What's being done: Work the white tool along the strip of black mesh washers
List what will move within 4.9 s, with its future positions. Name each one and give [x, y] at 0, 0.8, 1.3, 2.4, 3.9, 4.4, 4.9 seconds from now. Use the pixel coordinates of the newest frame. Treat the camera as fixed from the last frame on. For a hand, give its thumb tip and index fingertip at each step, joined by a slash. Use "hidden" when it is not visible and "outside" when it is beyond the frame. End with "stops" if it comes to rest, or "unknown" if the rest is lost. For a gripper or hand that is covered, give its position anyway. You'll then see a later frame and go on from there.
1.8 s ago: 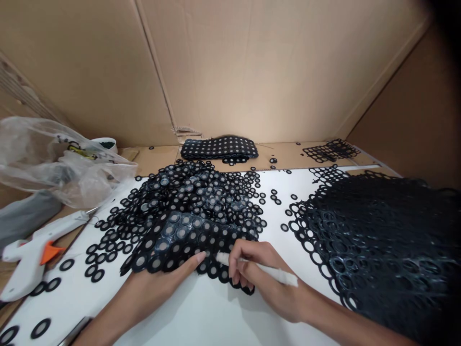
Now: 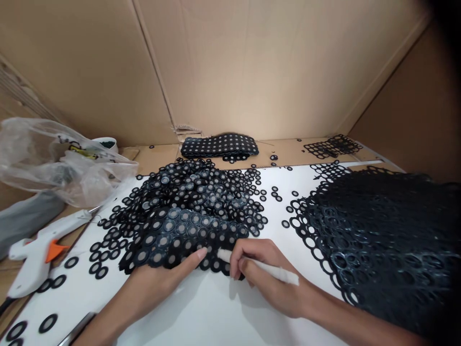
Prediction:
white pen-shaped tool: [258, 267] [266, 268] [259, 266] [248, 270] [256, 272] [246, 271] [260, 268]
strip of black mesh washers: [189, 241] [183, 238] hidden [175, 236] [170, 235] [168, 236] [166, 236]
right hand: [239, 262]/[233, 281] [244, 260]/[236, 277] [239, 262]/[230, 278] [235, 265]/[219, 275] [238, 261]/[225, 279] [232, 269]/[212, 274] [241, 262]/[230, 273]

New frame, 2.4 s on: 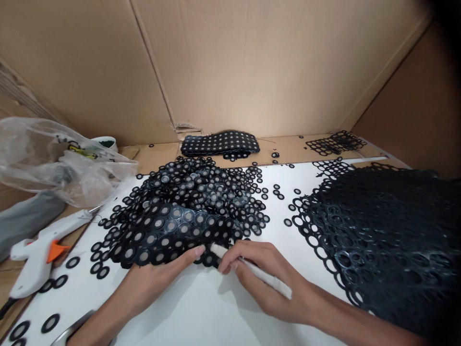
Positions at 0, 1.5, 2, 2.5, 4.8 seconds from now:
white pen-shaped tool: [251, 269] [258, 271] [249, 271] [262, 268] [258, 274]
left hand: [195, 251]/[194, 246] [203, 245]/[196, 233] [200, 247]/[190, 229] [198, 247]/[197, 242] unknown
right hand: [237, 264]/[221, 274] [240, 260]/[227, 279] [234, 269]/[214, 274] [243, 261]/[232, 272] [237, 269]/[223, 280]

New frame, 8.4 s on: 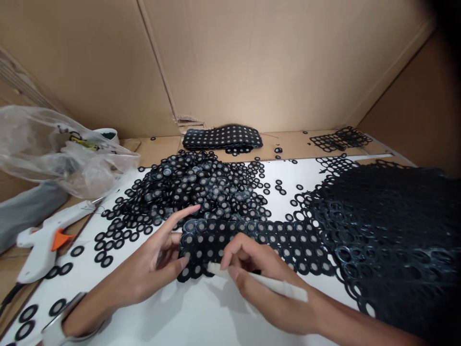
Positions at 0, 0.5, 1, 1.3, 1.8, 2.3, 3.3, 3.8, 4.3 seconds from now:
white pen-shaped tool: [257, 281] [240, 271] [236, 272] [236, 273] [241, 271] [242, 270] [238, 271] [241, 273] [237, 269]
left hand: [191, 250]/[194, 209] [191, 250]/[195, 213] [189, 249]/[195, 215] [191, 247]/[196, 215] [189, 249]/[197, 217] stops

